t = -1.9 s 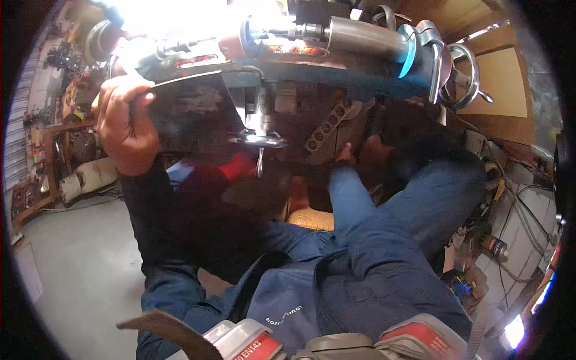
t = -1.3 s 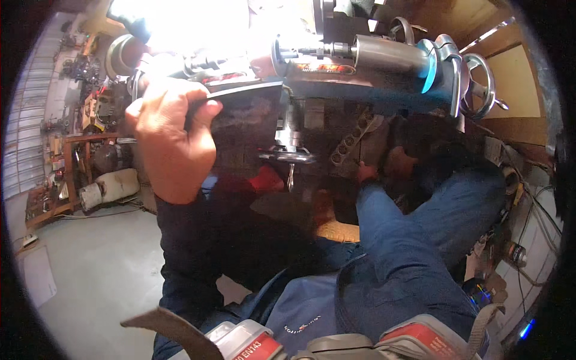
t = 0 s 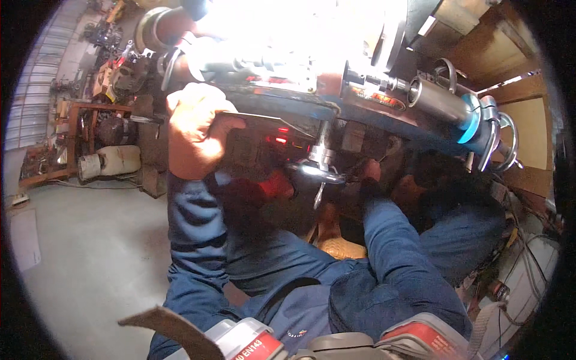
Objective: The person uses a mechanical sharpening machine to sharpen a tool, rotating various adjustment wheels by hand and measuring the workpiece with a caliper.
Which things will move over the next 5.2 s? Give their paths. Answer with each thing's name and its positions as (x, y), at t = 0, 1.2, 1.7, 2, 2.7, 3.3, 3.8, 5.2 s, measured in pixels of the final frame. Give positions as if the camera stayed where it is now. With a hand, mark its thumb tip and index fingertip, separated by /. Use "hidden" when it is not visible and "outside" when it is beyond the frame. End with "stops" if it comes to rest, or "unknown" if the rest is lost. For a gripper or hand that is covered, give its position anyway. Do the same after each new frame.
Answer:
chrome spoked handwheel: (504, 142) (507, 147) (500, 137) (501, 139) (501, 138) (502, 138) (503, 139) (500, 131)
left hand: (238, 122)/(234, 115) (245, 81)/(231, 63) (252, 15)/(241, 11) (255, 20)/(243, 16) (247, 13)/(235, 4) (236, 31)/(214, 31) (304, 167)/(301, 152) (307, 203)/(306, 193)
right hand: (361, 164)/(365, 165) (516, 140)/(527, 126) (510, 132)/(519, 118) (511, 133)/(519, 119) (510, 134)/(520, 120) (513, 134)/(522, 119) (513, 135)/(519, 116) (511, 126)/(507, 113)

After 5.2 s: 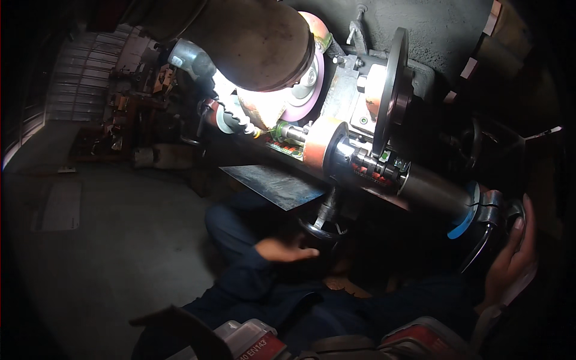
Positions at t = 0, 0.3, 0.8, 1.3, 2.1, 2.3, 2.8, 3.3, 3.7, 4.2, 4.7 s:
left hand: (309, 246)/(312, 236) (236, 210)/(228, 199) (215, 211)/(217, 207) (218, 211)/(219, 206) (221, 207)/(222, 202) (221, 208)/(221, 204) (220, 209)/(220, 205) (227, 213)/(221, 202) (231, 214)/(221, 201) (268, 222)/(259, 210) (342, 236)/(335, 197)
right hand: (524, 221)/(527, 198) (536, 222)/(546, 201) (526, 227)/(535, 202) (523, 241)/(531, 215) (521, 246)/(534, 221) (522, 230)/(528, 205) (523, 203)/(523, 192) (526, 211)/(528, 195) (525, 226)/(529, 201) (523, 236)/(529, 212) (519, 242)/(528, 220)

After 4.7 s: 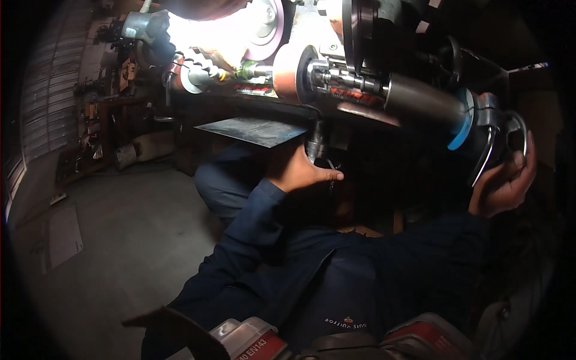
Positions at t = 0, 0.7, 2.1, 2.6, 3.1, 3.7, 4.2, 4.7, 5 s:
chrome spoked handwheel: (515, 137) (509, 133) (519, 148) (516, 148) (515, 142) (511, 133) (517, 144) (512, 139) (517, 147)
steel camshaft: (348, 79) (359, 66) (364, 68) (358, 71) (354, 71) (369, 70) (361, 73) (369, 73) (370, 75)
left hand: (339, 172)/(324, 133) (311, 162)/(320, 142) (299, 131)/(329, 131) (290, 136)/(292, 133) (185, 53)/(178, 42) (186, 50)/(182, 43) (184, 53)/(179, 46) (183, 52)/(182, 48) (182, 53)/(184, 50)
right hand: (526, 156)/(531, 136) (527, 114)/(525, 101) (528, 144)/(534, 124) (524, 156)/(534, 137) (520, 157)/(536, 140) (524, 103)/(521, 101) (525, 150)/(532, 127) (523, 111)/(517, 101) (512, 121)/(511, 116)

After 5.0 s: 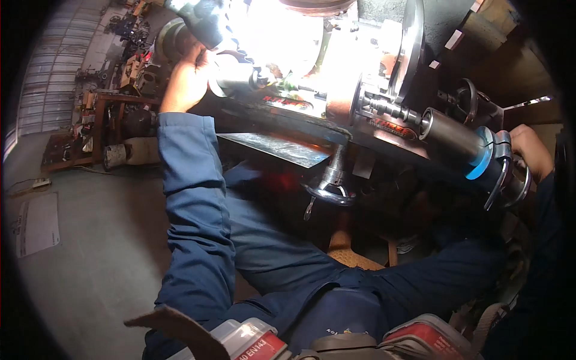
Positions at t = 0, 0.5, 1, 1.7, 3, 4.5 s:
right hand: (513, 155)/(511, 152) (510, 164)/(509, 157) (511, 147)/(510, 144) (529, 173)/(527, 155) (527, 149)/(526, 138) (524, 158)/(526, 146)

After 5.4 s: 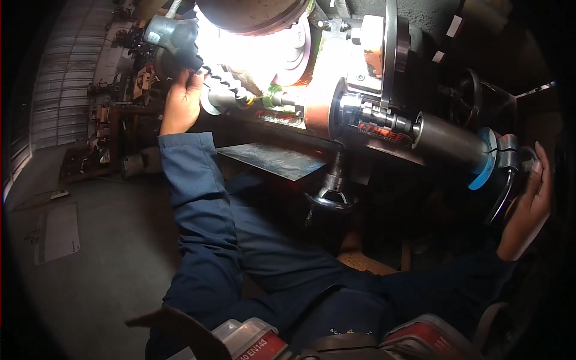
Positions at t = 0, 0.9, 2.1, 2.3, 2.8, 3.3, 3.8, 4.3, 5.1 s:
left hand: (200, 73)/(202, 72) (198, 74)/(196, 77) (199, 74)/(201, 70) (200, 74)/(201, 67) stops
right hand: (540, 166)/(537, 145) (535, 200)/(540, 180) (541, 175)/(539, 155) (540, 185)/(538, 162) (541, 170)/(539, 151) (539, 154)/(535, 140) (540, 163)/(538, 146) (540, 168)/(537, 149) (535, 143)/(533, 135)

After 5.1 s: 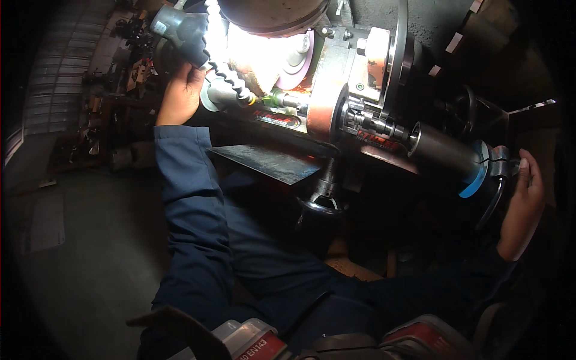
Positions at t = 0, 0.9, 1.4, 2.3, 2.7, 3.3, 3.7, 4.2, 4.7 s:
right hand: (526, 158)/(524, 151) (529, 198)/(533, 176) (530, 174)/(528, 158) (530, 181)/(530, 165) (528, 167)/(527, 155) (528, 174)/(527, 160) (525, 160)/(523, 152) (525, 191)/(527, 175) (530, 173)/(529, 159)

